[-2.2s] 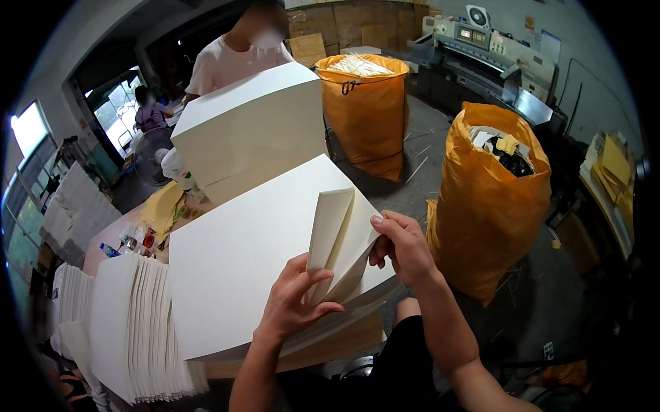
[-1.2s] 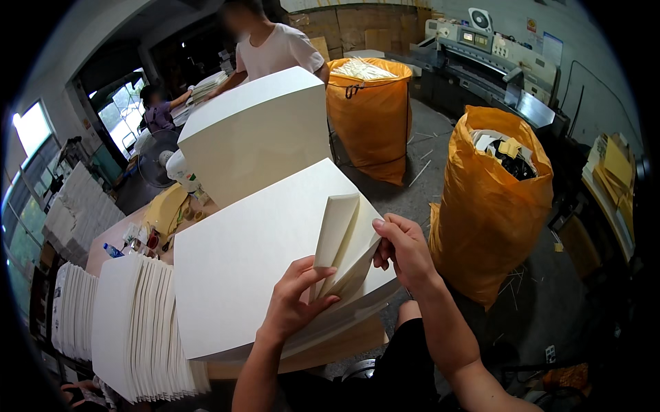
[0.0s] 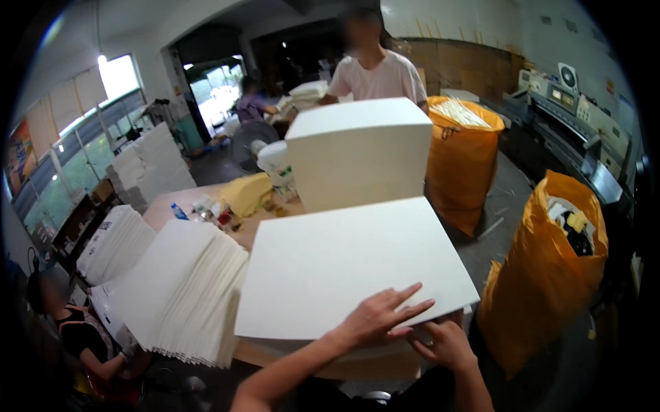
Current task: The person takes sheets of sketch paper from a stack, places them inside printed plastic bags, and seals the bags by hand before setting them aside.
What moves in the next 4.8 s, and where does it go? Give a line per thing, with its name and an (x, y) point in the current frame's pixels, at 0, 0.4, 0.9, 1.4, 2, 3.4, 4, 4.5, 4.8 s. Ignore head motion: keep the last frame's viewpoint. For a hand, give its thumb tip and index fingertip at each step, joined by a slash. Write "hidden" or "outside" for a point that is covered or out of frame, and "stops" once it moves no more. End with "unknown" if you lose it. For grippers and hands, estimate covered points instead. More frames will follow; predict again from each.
batch of white sketch paper sheets: (345, 268) (340, 259) (351, 266) (350, 266) (350, 266) (361, 271) (367, 268) stops
left hand: (409, 330)/(431, 300) (412, 314)/(422, 290) (415, 318)/(425, 293) (415, 319)/(421, 294) (413, 318)/(420, 291) (414, 318)/(421, 299) (409, 312)/(422, 293) (410, 323)/(422, 298) (408, 307)/(422, 291)
right hand: (411, 341)/(414, 324) (420, 338)/(423, 319) (289, 299)/(279, 263) (343, 345)/(336, 335) outside (462, 270)/(460, 288) (461, 270)/(459, 290) (464, 268)/(459, 286) (454, 271)/(456, 288)

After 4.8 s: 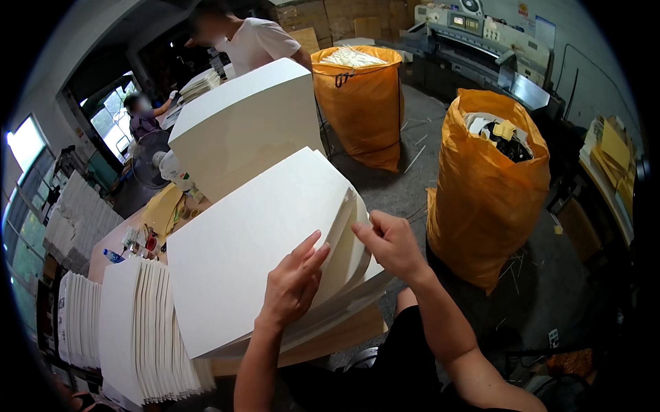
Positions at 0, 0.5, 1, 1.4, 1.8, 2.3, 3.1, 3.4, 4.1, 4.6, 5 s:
left hand: (325, 272)/(331, 252) (333, 281)/(334, 258) (336, 284)/(338, 261) (335, 283)/(340, 263) (346, 280)/(349, 241) (347, 272)/(351, 237) (347, 289)/(345, 260) (338, 289)/(344, 259) (338, 286)/(347, 260) (330, 272)/(348, 253) (342, 286)/(351, 257)
right hand: (360, 221)/(370, 238) (367, 213)/(375, 235) (366, 211)/(374, 233) (359, 283)/(360, 263) (357, 293)/(355, 275) (400, 250)/(414, 252) (377, 223)/(380, 240) (373, 225)/(375, 242) (376, 223)/(382, 242) (374, 229)/(381, 247) (376, 223)/(382, 243)

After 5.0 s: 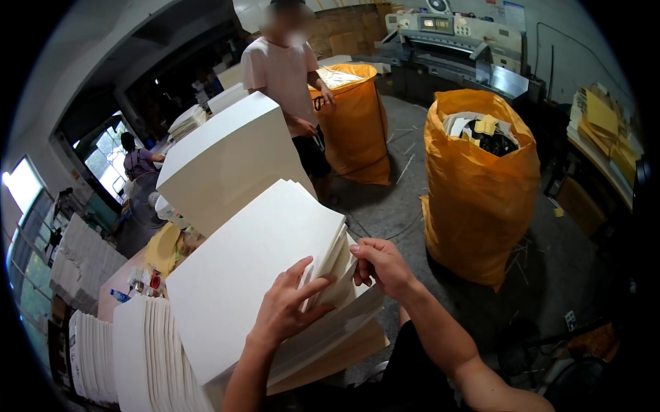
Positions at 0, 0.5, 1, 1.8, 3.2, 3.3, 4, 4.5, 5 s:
batch of white sketch paper sheets: (253, 273) (253, 273) (256, 273) (256, 272) (222, 281) (178, 296) (139, 359) (135, 339) (135, 339)
white printed plastic bag: hidden hidden hidden outside outside outside outside outside (318, 374)
left hand: (329, 308)/(333, 280) (319, 300)/(331, 279) (330, 307)/(335, 281) (262, 339)/(255, 318) (227, 394)/(220, 376) (192, 408)/(183, 389) (147, 411)/(150, 406) outside (296, 406)/(277, 392)
right hand: (354, 245)/(362, 263) (359, 248)/(367, 267) (363, 245)/(371, 263) (343, 327)/(345, 294) (299, 304)/(285, 281) (225, 334)/(215, 303) (148, 353)/(151, 352) outside (325, 406)/(320, 394)

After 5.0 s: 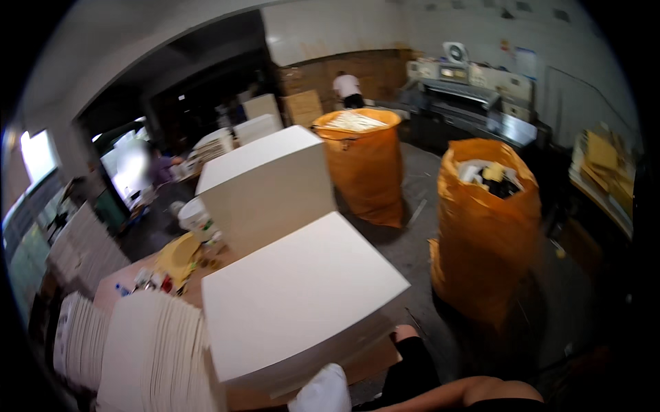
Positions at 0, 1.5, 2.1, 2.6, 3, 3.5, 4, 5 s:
white printed plastic bag: (322, 391) (506, 141) (463, 155) stops
white printed sketch paper bag: hidden hidden hidden hidden (99, 317) (109, 328) (247, 328) (306, 329)
left hand: outside/(285, 403) (316, 399)/(321, 388) (192, 391)/(190, 382) (216, 377)/(210, 366) (157, 404)/(150, 388) (110, 334)/(109, 331) (212, 399)/(200, 372) outside/(250, 409)
right hand: outside/(325, 409) (492, 193)/(498, 172) (439, 323)/(438, 326) (409, 275)/(397, 272) (407, 276)/(398, 273) (402, 277)/(394, 273) (361, 346)/(373, 289) (396, 339)/(390, 338)

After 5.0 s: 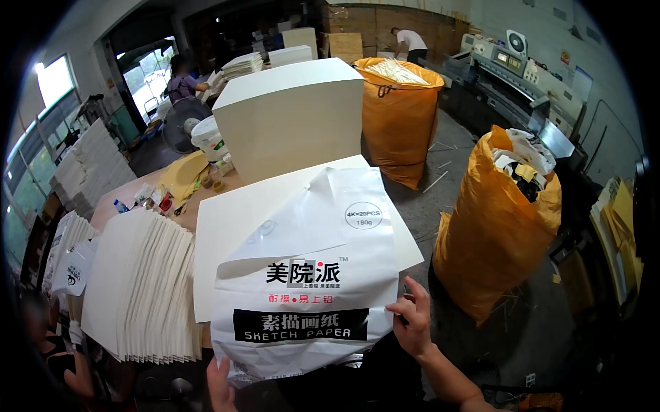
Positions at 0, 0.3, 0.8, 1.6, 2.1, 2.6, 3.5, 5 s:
white printed sketch paper bag: (307, 278) (309, 304) (301, 362) (314, 366) (330, 354) (359, 331) (550, 162) (514, 170)
white printed plastic bag: (74, 268) (74, 268) (74, 268) (202, 320) (245, 362) (340, 329) (552, 161) (514, 170)
left hand: (226, 359)/(227, 348) (308, 376)/(294, 352) (314, 395)/(315, 381) (214, 335)/(199, 323) (290, 368)/(296, 358) (290, 352)/(299, 344) (239, 360)/(246, 353) (195, 303)/(191, 287)
right hand: (396, 313)/(391, 311) (346, 364)/(344, 359) (338, 383)/(328, 366) (356, 364)/(348, 354) (279, 406)/(262, 386) (349, 359)/(340, 343) (537, 175)/(548, 167) (420, 246)/(407, 237)

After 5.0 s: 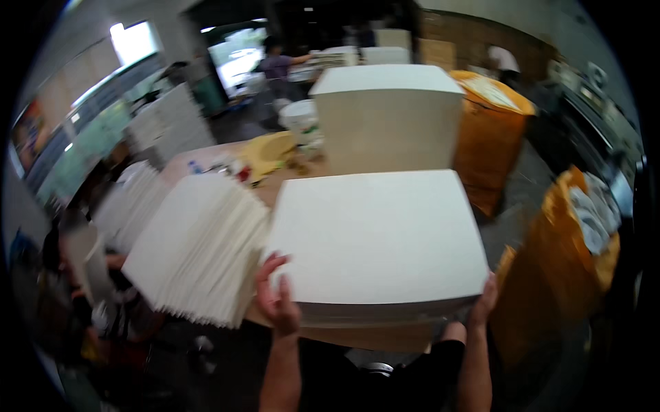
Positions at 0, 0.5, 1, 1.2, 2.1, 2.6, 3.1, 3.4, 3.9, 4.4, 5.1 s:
white sketch paper bag with QR code: hidden (109, 207) (109, 207) (109, 207) (109, 207) (109, 207) (127, 218) (201, 219) (379, 262) (370, 275) (407, 293)
left hand: (263, 281)/(263, 264) (283, 259)/(289, 253) (213, 251)/(210, 242) (187, 259)/(186, 252) (182, 276)/(170, 267) (166, 255)/(145, 253) (151, 257)/(148, 259) (261, 277)/(267, 272) (384, 346)/(403, 338) (384, 356)/(396, 349) (305, 334)/(299, 320)
right hand: (490, 275)/(479, 264) (498, 274)/(484, 262) (498, 275)/(484, 262) (497, 275)/(484, 262) (500, 277)/(489, 265) (505, 278)/(493, 265) (503, 277)/(491, 264) (508, 278)/(492, 267) (440, 353)/(462, 294) (455, 302)/(455, 285) (496, 282)/(498, 266)

